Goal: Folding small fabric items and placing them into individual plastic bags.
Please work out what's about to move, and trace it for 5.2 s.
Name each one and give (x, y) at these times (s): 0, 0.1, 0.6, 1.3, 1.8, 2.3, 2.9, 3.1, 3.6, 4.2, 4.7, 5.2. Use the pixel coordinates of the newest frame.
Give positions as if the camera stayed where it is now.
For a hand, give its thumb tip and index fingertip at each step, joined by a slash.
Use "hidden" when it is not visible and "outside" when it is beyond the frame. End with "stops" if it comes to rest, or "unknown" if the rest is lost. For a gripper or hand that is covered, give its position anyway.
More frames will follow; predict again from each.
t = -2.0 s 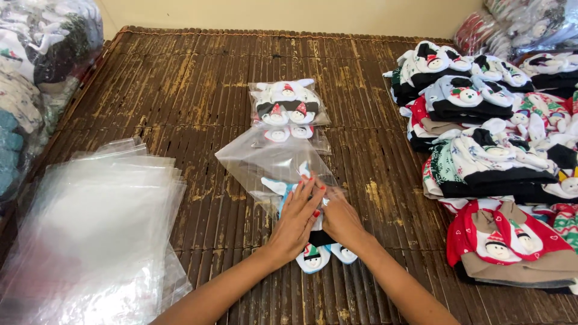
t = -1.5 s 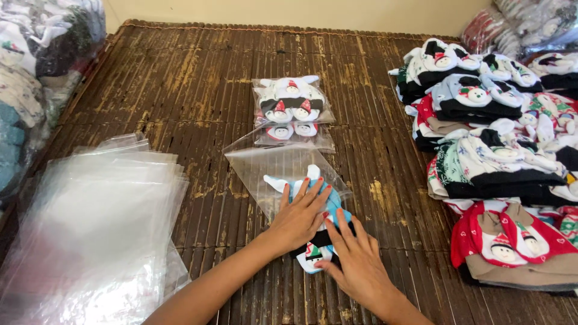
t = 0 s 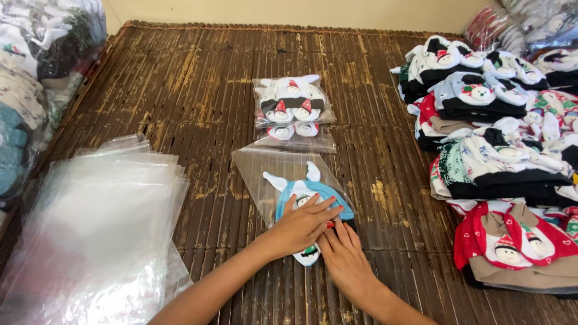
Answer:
blue baby hat and booties set: (312, 215) (311, 210) (311, 219) (307, 199) (308, 213) (305, 195) (303, 189) (306, 190) (307, 198) (304, 196) (308, 196) (309, 194)
clear plastic bag: (291, 183) (290, 180) (294, 190) (299, 185) (302, 201) (303, 194) (303, 198) (307, 200) (305, 211) (306, 211) stops
left hand: (323, 224)/(338, 209) (322, 221)/(339, 208) (318, 233)/(340, 212) (324, 222)/(340, 207) (331, 246)/(343, 228) (329, 237)/(341, 220) (332, 249)/(347, 223) (348, 254)/(350, 226) (281, 197)/(289, 180) (285, 196)/(295, 175) (325, 199)/(333, 187) (307, 173)/(323, 169)
right hand: (330, 256)/(321, 232) (325, 247)/(321, 226) (323, 259)/(317, 238) (311, 238)/(311, 215) (305, 253)/(309, 225) (294, 219)/(298, 190) (297, 209)/(294, 186) (291, 223)/(296, 191) (304, 254)/(320, 219) (311, 235)/(322, 213) (314, 242)/(330, 207) (302, 259)/(304, 224)

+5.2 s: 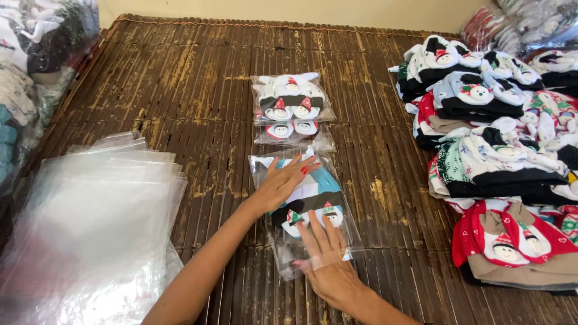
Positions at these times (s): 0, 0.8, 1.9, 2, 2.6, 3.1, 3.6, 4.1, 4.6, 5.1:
blue baby hat and booties set: (304, 194) (301, 196) (303, 195) (302, 194) (300, 201) (297, 202) (299, 200) (300, 186) (292, 191) (294, 191)
clear plastic bag: (305, 209) (302, 209) (304, 208) (302, 207) (303, 217) (301, 218) (299, 213) (300, 189) (292, 191) (294, 191)
left hand: (302, 173)/(318, 169) (288, 182)/(293, 167) (293, 186)/(300, 169) (292, 188)/(300, 173) (250, 217)/(252, 217) (266, 248)/(267, 249) (264, 248)/(267, 246) (255, 220)/(255, 221) (251, 232)/(251, 228) (261, 213)/(255, 196)
right hand: (298, 260)/(299, 224) (282, 255)/(286, 247) (280, 225)/(296, 192) (278, 225)/(294, 192) (317, 320)/(314, 275) (346, 217)/(344, 223) (344, 226)/(340, 231) (357, 209)/(352, 208) (345, 223)/(341, 215) (338, 216)/(335, 193)

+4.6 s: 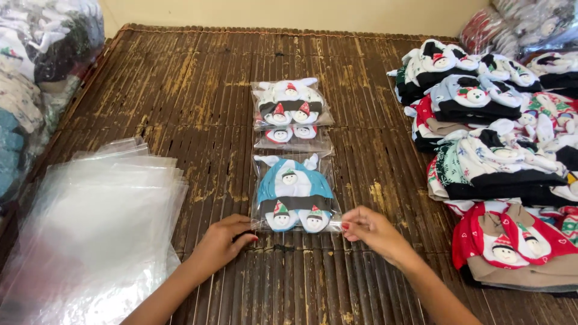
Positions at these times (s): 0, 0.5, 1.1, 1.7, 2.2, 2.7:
blue baby hat and booties set: (294, 194) (296, 194) (293, 68) (288, 75) (287, 72) (293, 78)
clear plastic bag: (294, 194) (296, 194) (291, 66) (287, 75) (287, 72) (292, 77)
left hand: (254, 234)/(254, 231) (264, 216)/(258, 199) (262, 96)/(256, 78) (248, 87)/(249, 101) (257, 83)/(255, 91) (268, 102)/(263, 100)
right hand: (348, 225)/(344, 217) (340, 219)/(337, 195) (337, 85)/(330, 76) (320, 88)/(329, 90) (321, 78)/(327, 87) (323, 97)/(326, 91)

